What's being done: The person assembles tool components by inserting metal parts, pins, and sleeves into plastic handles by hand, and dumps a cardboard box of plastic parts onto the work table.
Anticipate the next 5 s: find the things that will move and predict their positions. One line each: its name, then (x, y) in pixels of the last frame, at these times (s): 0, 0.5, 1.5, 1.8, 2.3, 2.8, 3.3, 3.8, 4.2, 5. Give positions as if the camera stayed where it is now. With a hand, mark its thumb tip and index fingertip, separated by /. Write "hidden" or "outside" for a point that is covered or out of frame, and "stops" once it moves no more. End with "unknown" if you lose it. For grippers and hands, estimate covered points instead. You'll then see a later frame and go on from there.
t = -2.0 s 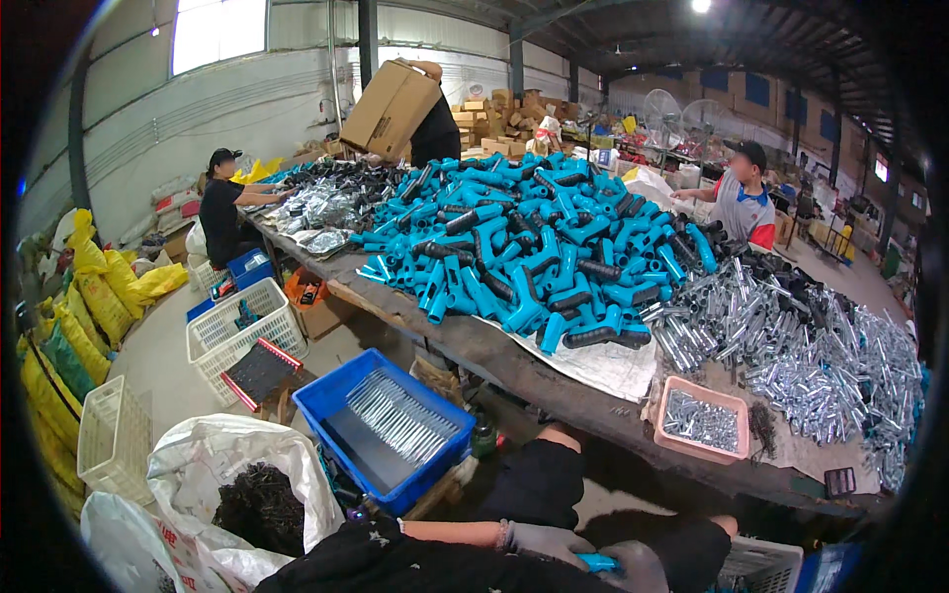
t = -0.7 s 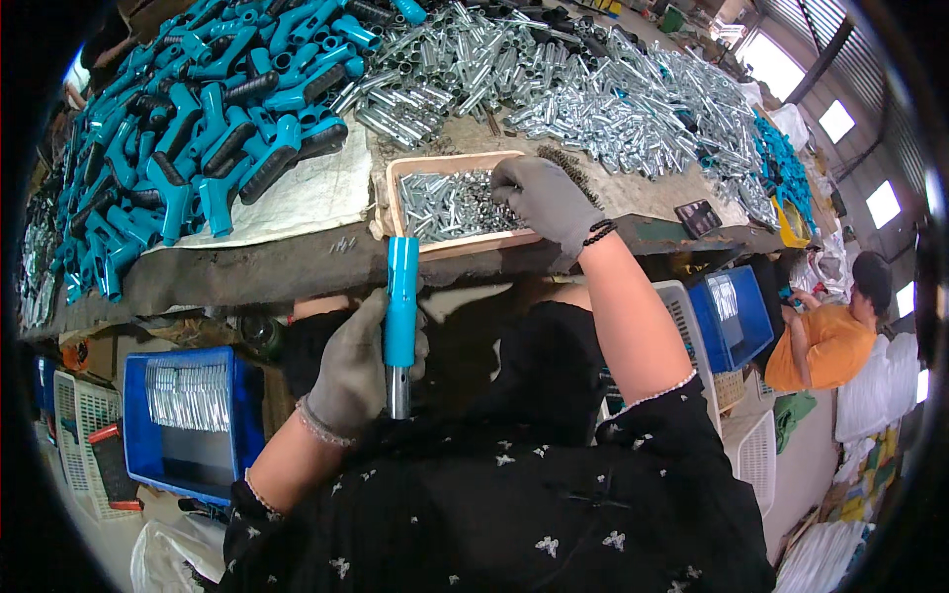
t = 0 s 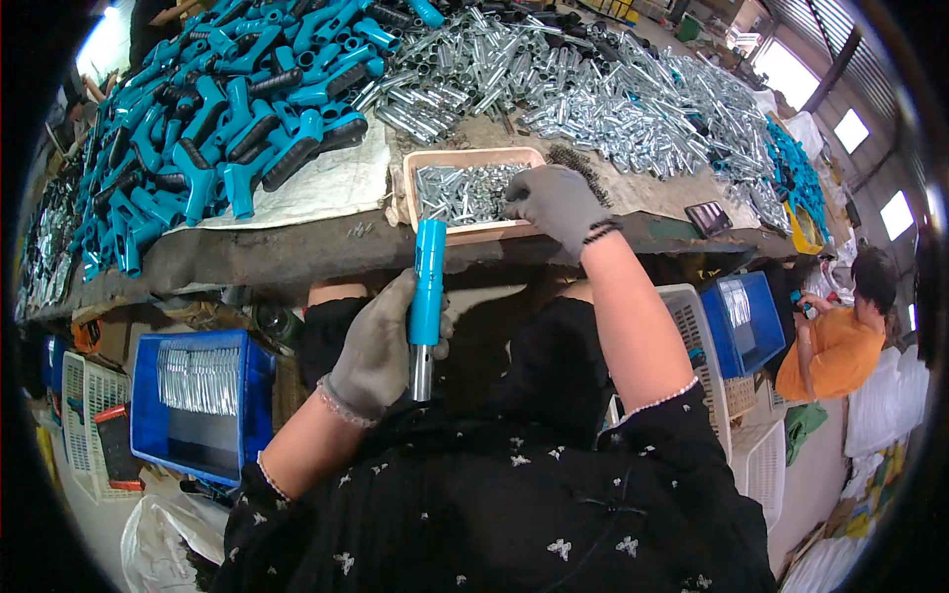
teal plastic handle with metal tube: (427, 298) (414, 304) (410, 327) (403, 324) (379, 308) (397, 283) (414, 312) (432, 355) (373, 273) (327, 179)
left hand: (408, 270)/(437, 288) (393, 276)/(418, 294) (401, 306)/(428, 304) (390, 302)/(417, 309) (351, 282)/(394, 277) (362, 245)/(417, 255) (375, 270)/(433, 304) (391, 322)/(447, 376) (338, 252)/(381, 250) (305, 175)/(342, 177)
right hand: (511, 205)/(518, 192) (477, 241)/(468, 232) (487, 209)/(500, 197) (483, 208)/(495, 200) (502, 196)/(495, 188) (457, 252)/(460, 237) (429, 307)/(436, 301) (442, 378)/(425, 322) (394, 365)/(398, 401) (585, 105)/(584, 104)

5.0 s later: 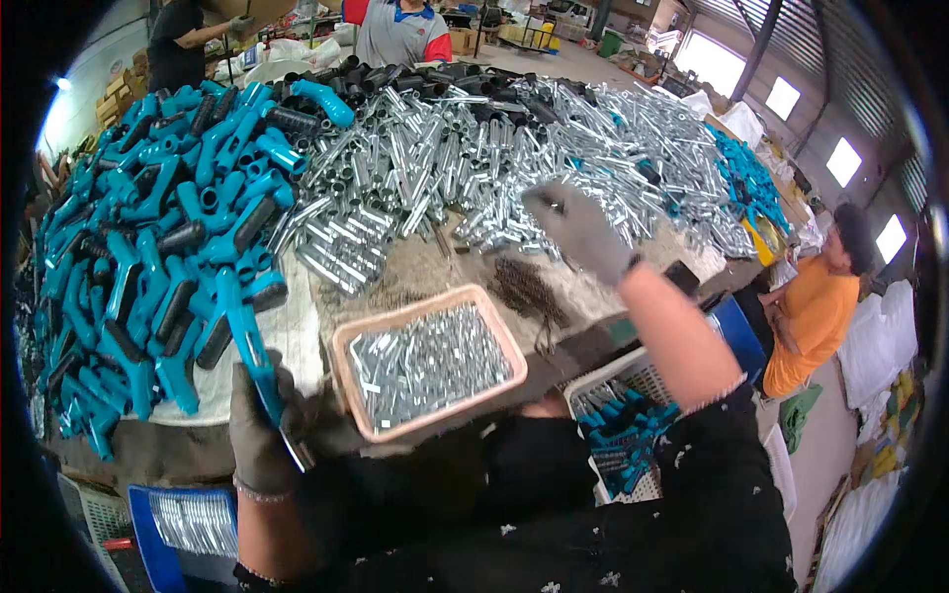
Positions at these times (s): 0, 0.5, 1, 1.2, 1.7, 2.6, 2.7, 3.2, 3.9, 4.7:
teal plastic handle with metal tube: (258, 363) (259, 415) (333, 444) (438, 507) (483, 554) (450, 511) (441, 505) (406, 490) (331, 451) (301, 400)
black plastic sleeve: hidden (553, 99) (509, 288) (479, 473) (498, 515) (459, 459) (453, 457) (411, 447) (316, 408) (289, 351)
black plastic sleeve: hidden hidden hidden hidden hidden (464, 366) (464, 366) (436, 283) (406, 253) (406, 253)
left hand: (235, 364)/(273, 355) (231, 409)/(268, 396) (317, 458)/(348, 431) (434, 507)/(449, 497) (460, 543)/(505, 520) (458, 478)/(469, 480) (442, 475)/(462, 476) (408, 469)/(428, 454) (312, 437)/(341, 407) (270, 371)/(322, 361)
right hand: (530, 205)/(529, 199) (551, 112)/(562, 99) (524, 307)/(504, 254) (507, 489)/(475, 436) (513, 523)/(498, 479) (482, 449)/(461, 428) (491, 411)/(476, 395) (443, 288)/(452, 259) (463, 240)/(465, 228) (327, 180)/(341, 131)

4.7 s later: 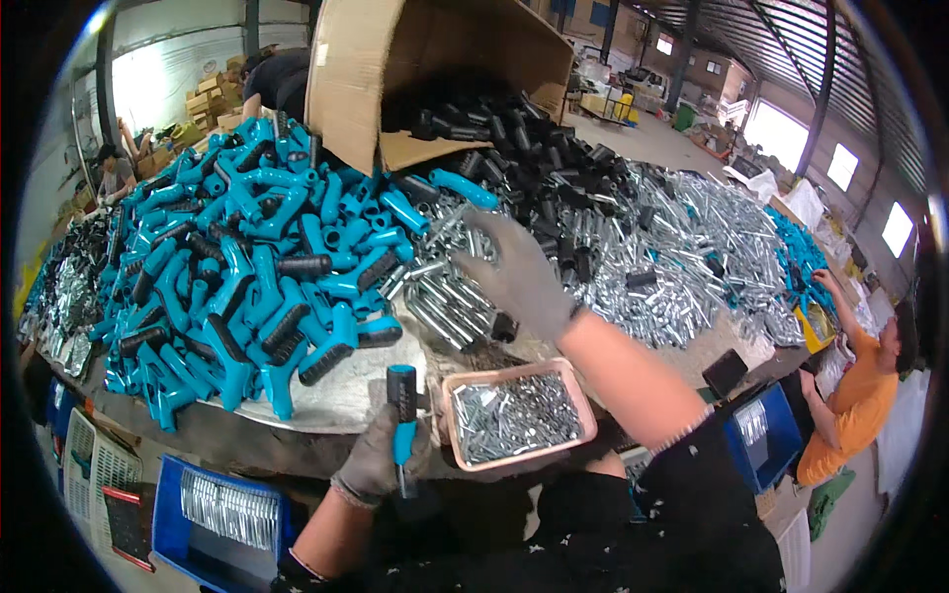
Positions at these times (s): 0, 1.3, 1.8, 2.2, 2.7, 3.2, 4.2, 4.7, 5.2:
teal plastic handle with metal tube: (403, 433) (327, 243) (485, 404) (504, 428) (504, 428) (504, 428) hidden hidden hidden
black plastic sleeve: (402, 391) (317, 192) (520, 386) (545, 425) (545, 425) hidden hidden hidden hidden
large cardboard box: (423, 74) (431, 101) (428, 107) (428, 107) (390, 36) outside outside outside (582, 19)
left hand: (381, 405)/(426, 404) (312, 202)/(339, 204) (510, 408)/(498, 365) (476, 335)/(470, 311) (285, 151)/(318, 155) (279, 44)/(315, 64) outside outside (414, 41)/(430, 71)
right hand: (459, 259)/(473, 217) (451, 136)/(450, 135) (554, 247)/(551, 231) (585, 165)/(575, 168) (305, 118)/(332, 91) outside outside outside (644, 22)/(635, 35)

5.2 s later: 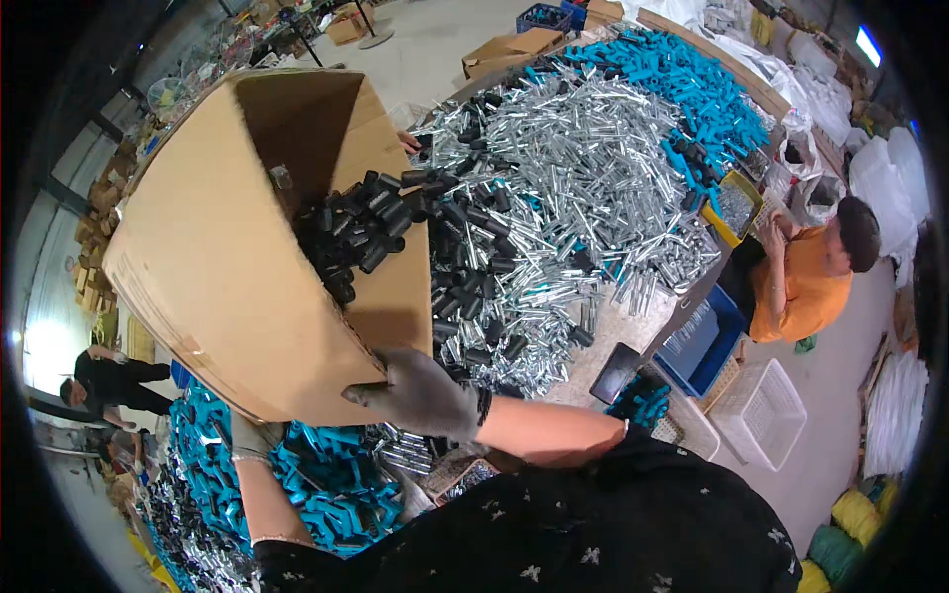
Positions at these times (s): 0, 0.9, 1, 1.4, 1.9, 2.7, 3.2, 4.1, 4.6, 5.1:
large cardboard box: (274, 245) (383, 63) (405, 39) (555, 18) (576, 24) (572, 34) (537, 17) (501, 42) (287, 92) (247, 187)
left hand: (228, 387)/(254, 373) (375, 249)/(345, 228) (384, 218)/(358, 195) (412, 93)/(428, 91) (418, 15)/(428, 19) outside (360, 2)/(370, 2) (321, 41)/(350, 40) (344, 236)/(355, 217) (403, 263)/(389, 238)
right hand: (346, 393)/(345, 352) (457, 117)/(496, 66) (509, 89)/(546, 52) (641, 99)/(659, 99) (648, 117)/(650, 110) (647, 108)/(650, 100) (651, 94)/(658, 87) (616, 106)/(622, 85) (266, 131)/(294, 53) (221, 262)/(206, 252)

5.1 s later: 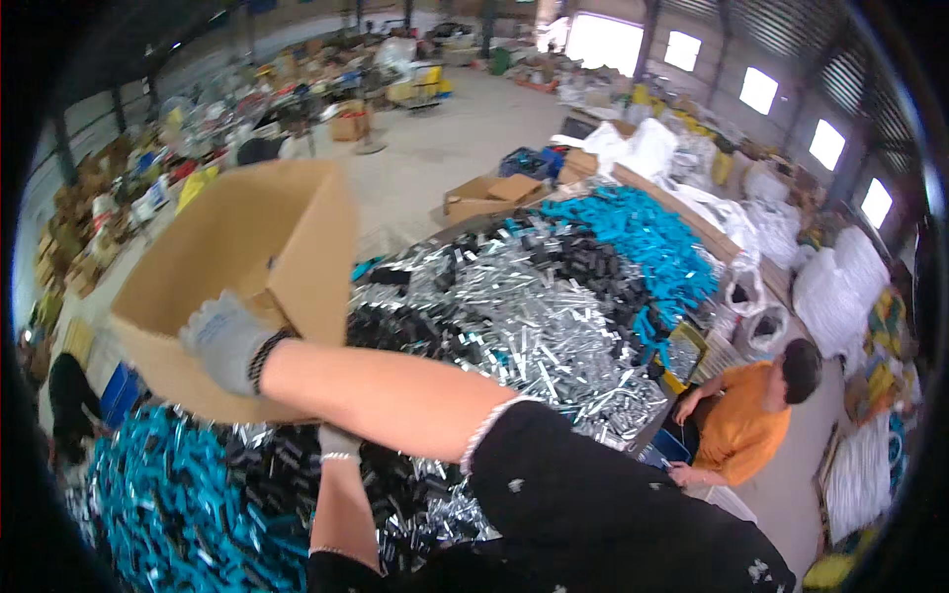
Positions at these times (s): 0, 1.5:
left hand: (378, 398)/(369, 373) outside
right hand: (218, 361)/(201, 342) (550, 582)/(553, 574)

